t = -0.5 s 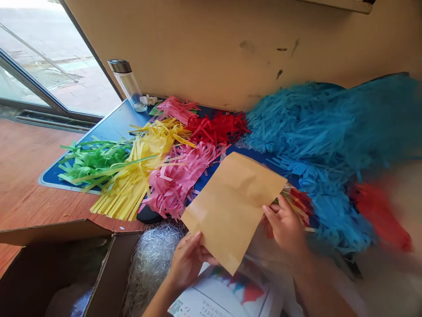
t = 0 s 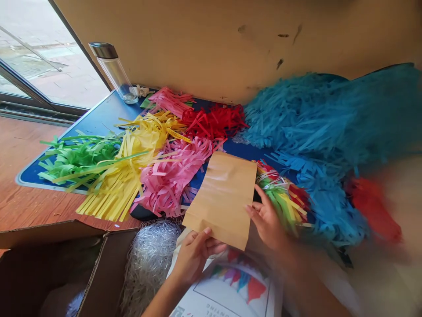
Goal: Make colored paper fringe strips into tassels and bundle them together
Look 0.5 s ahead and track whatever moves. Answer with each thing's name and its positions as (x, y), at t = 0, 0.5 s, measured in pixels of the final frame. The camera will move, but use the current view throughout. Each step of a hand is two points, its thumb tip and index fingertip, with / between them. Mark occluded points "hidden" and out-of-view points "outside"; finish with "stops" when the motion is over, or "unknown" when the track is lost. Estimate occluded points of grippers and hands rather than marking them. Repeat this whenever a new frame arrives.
right hand: (247, 204)/(253, 184) (248, 215)/(244, 210)

